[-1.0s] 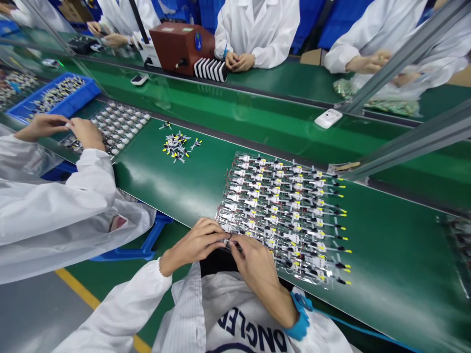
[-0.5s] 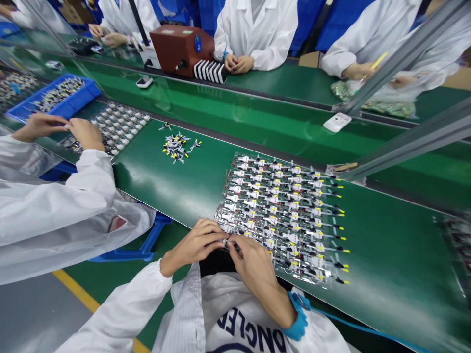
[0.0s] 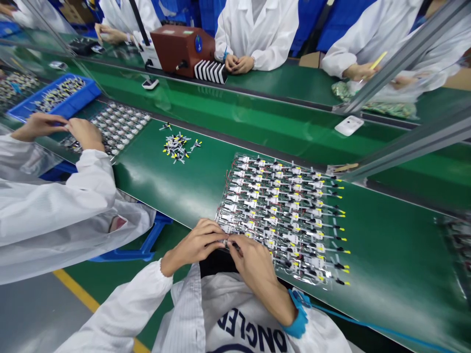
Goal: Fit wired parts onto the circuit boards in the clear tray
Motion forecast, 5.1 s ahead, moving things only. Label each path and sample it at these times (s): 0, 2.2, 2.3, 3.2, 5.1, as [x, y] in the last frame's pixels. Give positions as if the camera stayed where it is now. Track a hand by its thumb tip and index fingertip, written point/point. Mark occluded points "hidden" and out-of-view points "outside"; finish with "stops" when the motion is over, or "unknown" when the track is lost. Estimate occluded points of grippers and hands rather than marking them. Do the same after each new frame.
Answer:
clear tray of wired circuit boards: [280, 216] [280, 216] [280, 216] [283, 211] [363, 262]
left hand: [223, 245]/[231, 238] [209, 230]/[216, 226] [203, 212]/[205, 204] [228, 196]/[222, 193] unknown

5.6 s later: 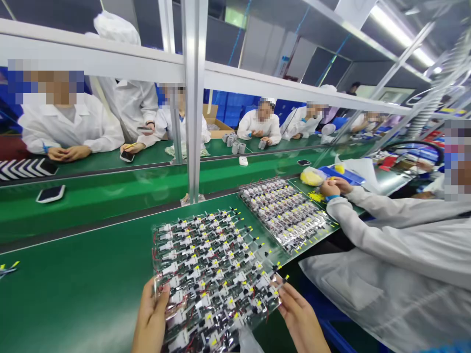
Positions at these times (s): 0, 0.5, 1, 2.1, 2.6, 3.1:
left hand: [171, 281]/[163, 274] [168, 282]/[164, 274] [170, 270]/[172, 271] [179, 217]/[178, 222] stops
right hand: [278, 287]/[273, 280] [275, 297]/[270, 293] [274, 299]/[268, 303] unknown

